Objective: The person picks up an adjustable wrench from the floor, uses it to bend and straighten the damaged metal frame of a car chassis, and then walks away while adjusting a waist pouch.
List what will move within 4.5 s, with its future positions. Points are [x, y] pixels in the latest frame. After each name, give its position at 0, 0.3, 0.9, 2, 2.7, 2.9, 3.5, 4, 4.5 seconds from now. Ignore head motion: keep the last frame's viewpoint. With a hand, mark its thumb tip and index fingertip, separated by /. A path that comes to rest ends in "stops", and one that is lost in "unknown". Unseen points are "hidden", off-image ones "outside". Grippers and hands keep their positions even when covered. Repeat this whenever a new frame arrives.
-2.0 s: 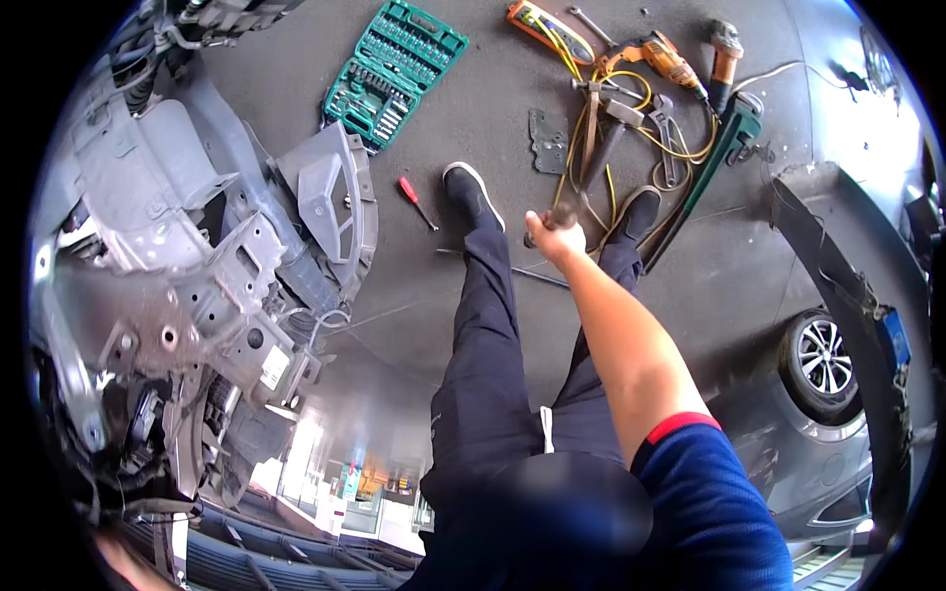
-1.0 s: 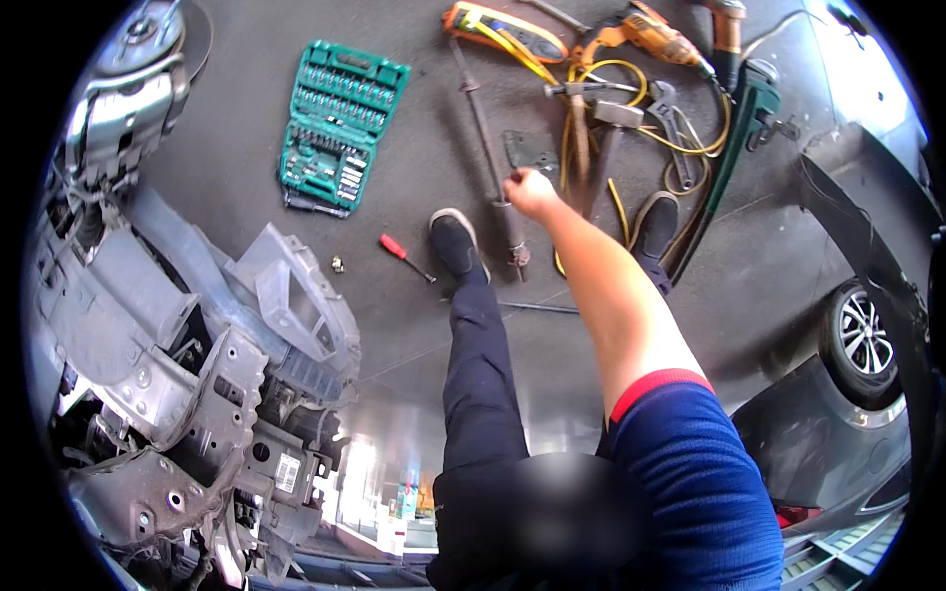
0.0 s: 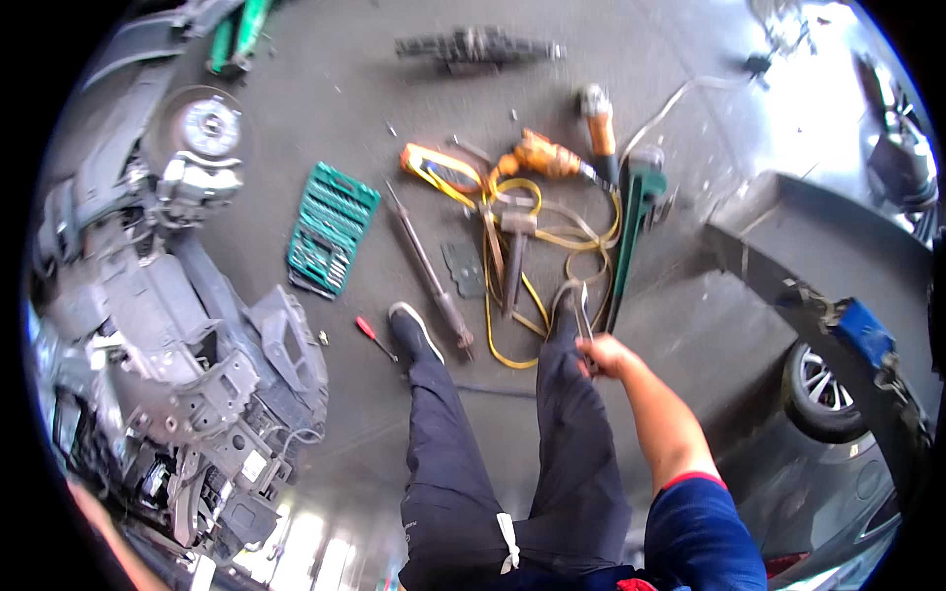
large adjustable wrench: [584, 328] [647, 389] hidden [110, 484] [156, 428] [156, 426] [142, 424] [135, 432] [139, 425]
left hand: [78, 461]/[77, 460] [83, 442]/[79, 443] unknown
right hand: [576, 337]/[577, 350] [641, 401]/[637, 414] unknown

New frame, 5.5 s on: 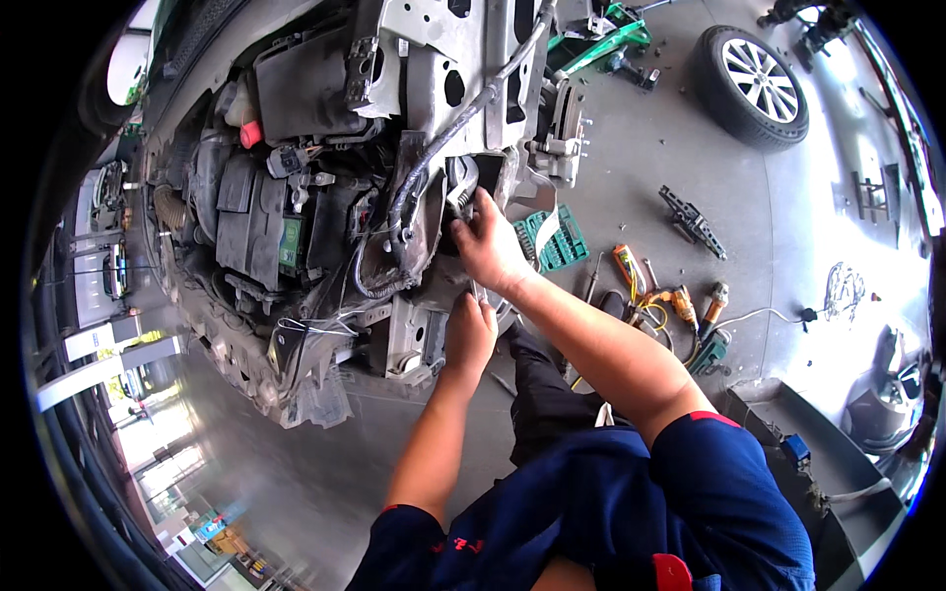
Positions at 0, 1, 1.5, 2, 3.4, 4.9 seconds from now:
left hand: [484, 302]/[476, 304] [498, 299]/[495, 277] [488, 273]/[472, 286] [471, 214]/[481, 227] [459, 200]/[452, 198] [464, 204]/[467, 227]
right hand: [454, 225]/[481, 192] [454, 211]/[485, 185] [494, 319]/[487, 323] [485, 302]/[475, 328] [448, 312]/[451, 318] [448, 318]/[460, 326]

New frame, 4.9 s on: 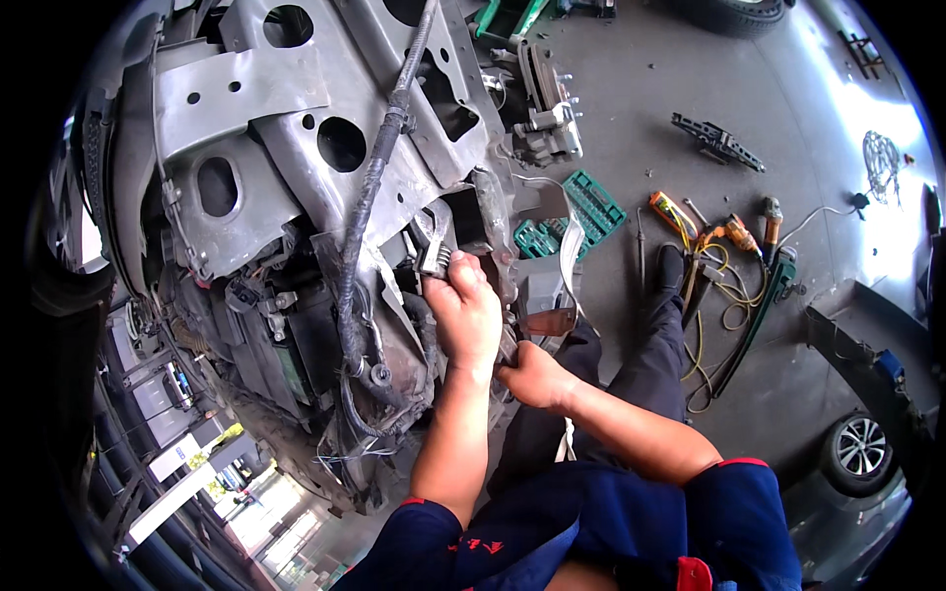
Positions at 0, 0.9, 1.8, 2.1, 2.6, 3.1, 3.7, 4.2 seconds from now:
large adjustable wrench: [470, 291] [471, 294] [471, 297] [472, 293] [468, 301] [464, 303] [454, 306] [458, 299]
left hand: [459, 253]/[472, 278] [454, 245]/[472, 255] [452, 247]/[419, 255] [456, 253]/[426, 253] [455, 249]/[426, 248] [443, 249]/[432, 249] [419, 253]/[418, 257] [435, 256]/[427, 262]
right hand: [496, 372]/[513, 371] [503, 368]/[518, 361] [508, 369]/[524, 355] [510, 375]/[522, 359] [511, 381]/[521, 362] [506, 385]/[511, 353] [502, 375]/[500, 375] [506, 360]/[492, 364]

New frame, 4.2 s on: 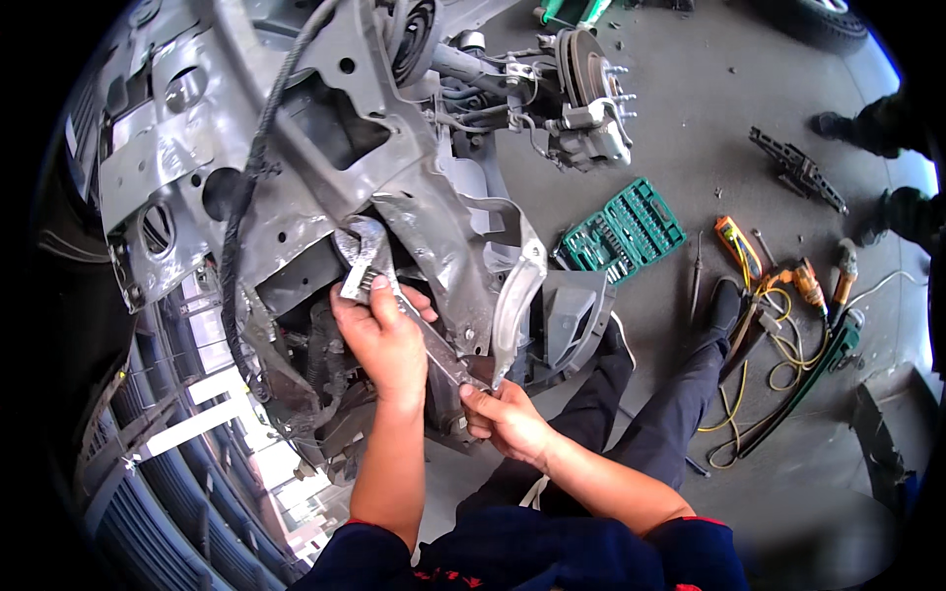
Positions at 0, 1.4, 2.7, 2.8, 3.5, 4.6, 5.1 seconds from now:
large adjustable wrench: [414, 319] [428, 321] [383, 344] [382, 345] [381, 347] [420, 320] [418, 319]
left hand: [379, 276]/[376, 279] [408, 271]/[398, 274] [348, 295]/[380, 289] [347, 296]/[379, 289] [354, 297]/[360, 282] [395, 255]/[375, 251] [394, 261]/[380, 257]
right hand: [463, 390]/[456, 388] [472, 370]/[457, 392] [427, 414]/[434, 428] [426, 417]/[430, 427] [435, 421]/[432, 415] [442, 377]/[447, 403] [446, 379]/[447, 401]

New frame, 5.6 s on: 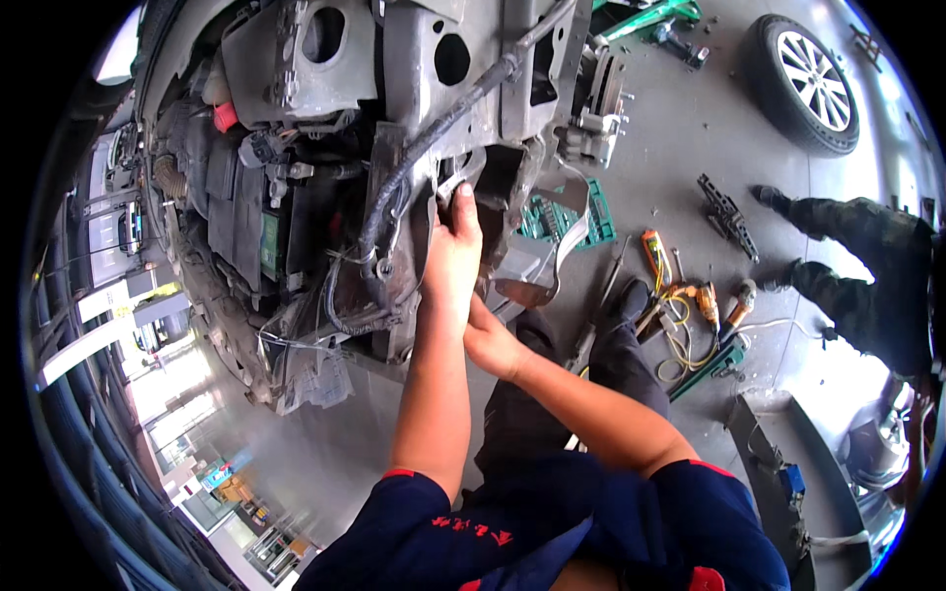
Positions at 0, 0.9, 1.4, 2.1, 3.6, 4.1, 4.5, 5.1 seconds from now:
large adjustable wrench: [464, 251] [450, 248] [452, 248] [442, 243] [445, 237] stops
left hand: [465, 195]/[449, 204] [461, 308]/[467, 311] [472, 319]/[482, 320] [455, 307]/[460, 323] [454, 292]/[456, 316] [458, 291]/[460, 316] [457, 285]/[458, 311] [452, 280]/[470, 288]
right hand: [444, 312]/[440, 296] [469, 184]/[438, 190] [463, 183]/[439, 203] [456, 180]/[427, 198] stops

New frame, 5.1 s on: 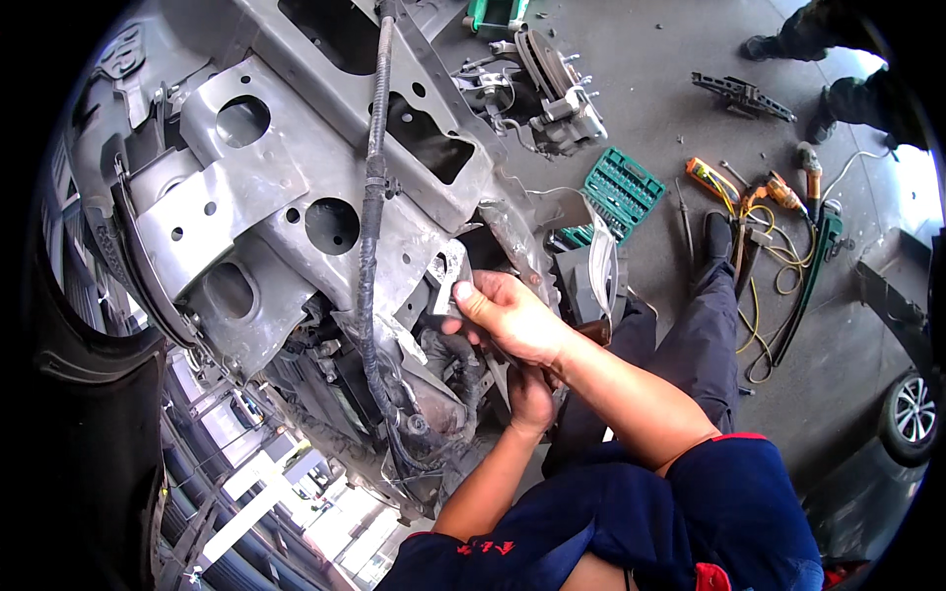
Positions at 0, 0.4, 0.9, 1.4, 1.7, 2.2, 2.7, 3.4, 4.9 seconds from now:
large adjustable wrench: [485, 322] [481, 330] [480, 343] [495, 322] [487, 332] [487, 354] [492, 322] [476, 342] [494, 328]
left hand: [521, 352]/[545, 346] [534, 364]/[546, 393] [537, 398]/[535, 424] [543, 362]/[558, 390] [545, 371]/[555, 400] [539, 415]/[534, 445] [548, 353]/[563, 382] [543, 397]/[542, 424] [549, 381]/[558, 407]
right hand: [455, 286]/[446, 307] [450, 292]/[439, 313] [446, 297]/[442, 320] [469, 276]/[460, 306] [463, 284]/[457, 311] [456, 288]/[455, 323] [453, 283]/[446, 302] [443, 294]/[451, 322] [479, 281]/[457, 309]

